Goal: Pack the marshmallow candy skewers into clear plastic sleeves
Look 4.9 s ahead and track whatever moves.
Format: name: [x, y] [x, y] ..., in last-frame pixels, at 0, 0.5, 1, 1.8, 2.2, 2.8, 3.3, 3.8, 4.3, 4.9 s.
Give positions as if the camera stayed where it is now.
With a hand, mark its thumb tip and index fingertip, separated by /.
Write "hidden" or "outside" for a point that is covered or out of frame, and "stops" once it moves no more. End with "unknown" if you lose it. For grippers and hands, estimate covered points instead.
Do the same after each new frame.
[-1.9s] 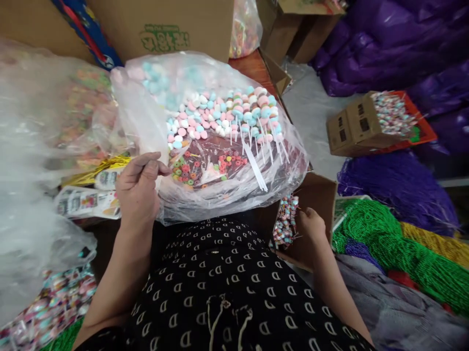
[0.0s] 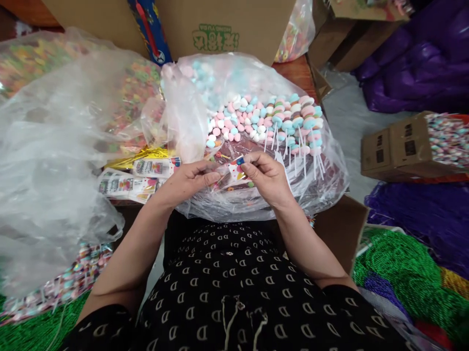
clear printed plastic sleeve: [226, 173] [235, 173] [235, 170] [240, 172] [241, 171] [243, 168] [252, 166] [250, 161] [242, 159] [238, 150]
left hand: [223, 175]/[225, 170] [225, 175]/[221, 179] unknown
right hand: [239, 164]/[242, 166] [235, 170]/[235, 166] [241, 166]/[240, 170] [249, 162]/[251, 181] [246, 166]/[246, 167] [246, 166]/[244, 164] [246, 166]/[245, 152] [248, 161]/[248, 151] [278, 127]/[276, 122] [267, 138]/[257, 142]

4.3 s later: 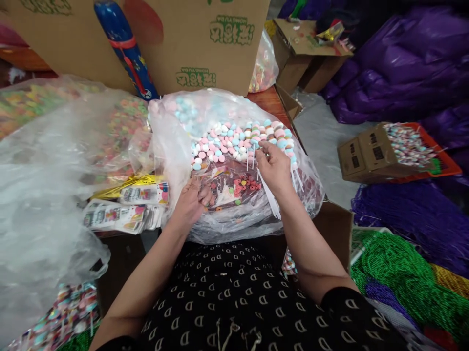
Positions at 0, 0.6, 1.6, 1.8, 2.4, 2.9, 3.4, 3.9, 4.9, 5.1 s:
clear printed plastic sleeve: [218, 189] [215, 182] [210, 176] [213, 182] [214, 193] [205, 183] [197, 177] [206, 184] [220, 196] [215, 188]
pastel marshmallow skewer: hidden hidden hidden hidden hidden [257, 136] [259, 131] [242, 185] [239, 199] [232, 193]
left hand: [202, 172]/[204, 186] [203, 179]/[203, 188] [198, 172]/[198, 186] [199, 179]/[197, 191] [205, 186]/[207, 198] [191, 169]/[191, 191] [182, 164]/[186, 196] [196, 169]/[195, 196] [217, 189]/[208, 197] [193, 167]/[212, 166]
right hand: [254, 150]/[253, 146] [243, 164]/[236, 166] unknown

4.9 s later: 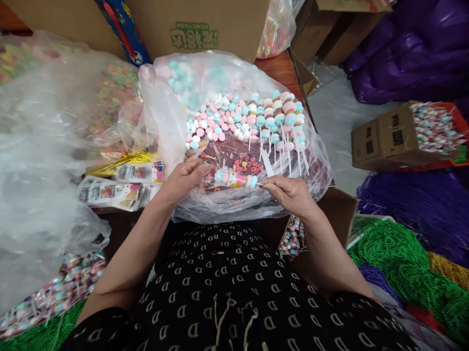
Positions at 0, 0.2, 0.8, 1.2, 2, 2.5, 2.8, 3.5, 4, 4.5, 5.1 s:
clear printed plastic sleeve: [216, 175] [209, 166] [202, 154] [202, 152] [196, 149] [197, 161] [198, 155] [192, 159] stops
pastel marshmallow skewer: [237, 179] [230, 174] [216, 167] [215, 164] [210, 168] [210, 171] [210, 168] [202, 165] stops
left hand: [212, 167]/[204, 177] [182, 139]/[207, 141] [206, 135]/[207, 128] [216, 149]/[219, 142] [221, 146]/[217, 145] [197, 135]/[198, 142] [213, 143]/[213, 148] [169, 132]/[180, 140] [175, 135]/[189, 148] [170, 132]/[182, 137] [193, 140]/[193, 151]
right hand: [263, 185]/[260, 191] [256, 185]/[254, 190] [237, 192]/[228, 190] [232, 189]/[224, 184] [229, 184]/[223, 195] [231, 187]/[227, 185] [228, 185]/[222, 185] [235, 187]/[229, 182] [233, 186]/[230, 200] [231, 189]/[226, 187] [232, 185]/[225, 183]

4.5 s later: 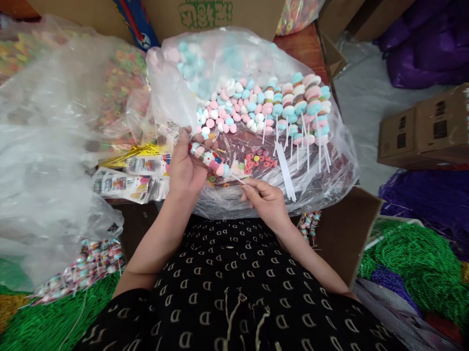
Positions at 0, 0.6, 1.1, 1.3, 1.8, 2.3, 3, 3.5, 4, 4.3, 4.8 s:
clear printed plastic sleeve: [201, 154] [200, 155] [204, 152] [205, 155] [205, 154] [204, 152] [197, 153] [218, 161] [226, 163] [227, 164] [216, 153]
pastel marshmallow skewer: [211, 161] [210, 162] [214, 164] [215, 165] [216, 162] [217, 161] [244, 165] [243, 135] [257, 127] [243, 134] [261, 156]
left hand: [177, 123]/[190, 129] [202, 132]/[202, 144] [210, 133]/[212, 147] [212, 137]/[215, 149] [210, 137]/[212, 142] [204, 137]/[214, 140] [169, 126]/[178, 130] [208, 140]/[218, 140] [211, 138]/[209, 141] [212, 138]/[212, 147] [184, 131]/[193, 141]
right hand: [241, 185]/[236, 182] [242, 181]/[236, 178] [224, 177]/[216, 170] [216, 173]/[214, 174] [216, 178]/[219, 157] [224, 175]/[221, 159] [249, 182]/[246, 175] [227, 163]/[231, 168] [241, 161]/[241, 163] [236, 161]/[236, 164] [268, 181]/[267, 197]

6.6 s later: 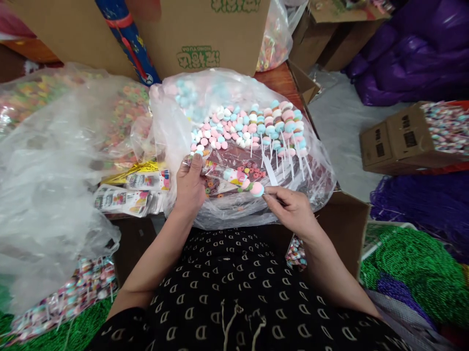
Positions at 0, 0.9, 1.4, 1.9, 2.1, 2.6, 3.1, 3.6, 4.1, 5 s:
clear printed plastic sleeve: [218, 172] [218, 179] [212, 171] [211, 170] [210, 170] [211, 168] [227, 156] [231, 154] [231, 153] [220, 148]
pastel marshmallow skewer: [244, 182] [236, 186] [228, 182] [222, 181] [221, 179] [219, 177] [227, 163] [231, 164] [230, 163] [221, 159]
left hand: [199, 148]/[198, 159] [210, 155]/[207, 164] [213, 158]/[218, 155] [219, 161]/[223, 169] [219, 160]/[225, 170] [219, 160]/[226, 165] [233, 174]/[232, 174] [237, 174]/[232, 182] [237, 178]/[233, 183] [230, 173]/[231, 173]
right hand: [266, 196]/[260, 194] [255, 198]/[251, 198] [246, 195]/[241, 192] [238, 197]/[233, 197] [236, 195]/[233, 195] [233, 194]/[225, 181] [238, 189]/[229, 179] [236, 176]/[230, 178] [236, 177]/[234, 187] [233, 183]/[230, 174]

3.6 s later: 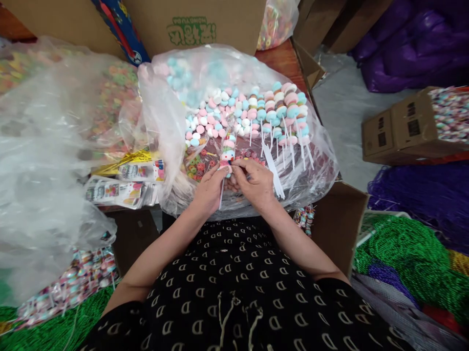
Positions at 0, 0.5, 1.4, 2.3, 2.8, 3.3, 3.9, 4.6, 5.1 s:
clear printed plastic sleeve: [229, 142] [229, 141] [216, 136] [205, 159] [205, 160] [201, 160] [201, 164] [206, 164] [213, 168]
pastel marshmallow skewer: [228, 152] [227, 152] [217, 147] [214, 167] [214, 167] [218, 169] [216, 174] [249, 111] [249, 111]
left hand: [235, 164]/[230, 172] [235, 168]/[230, 173] [227, 163]/[229, 162] [204, 149]/[211, 152] [211, 152]/[217, 154] [171, 135]/[178, 137] [186, 140]/[193, 146] [184, 142]/[189, 143] [195, 151]/[195, 154]
right hand: [234, 166]/[228, 168] [234, 167]/[231, 177] [231, 173]/[227, 164] [230, 179]/[222, 172] [227, 178]/[223, 171] [233, 181]/[230, 172] [230, 188]/[223, 177] [230, 173]/[231, 155] [234, 159]/[236, 176]

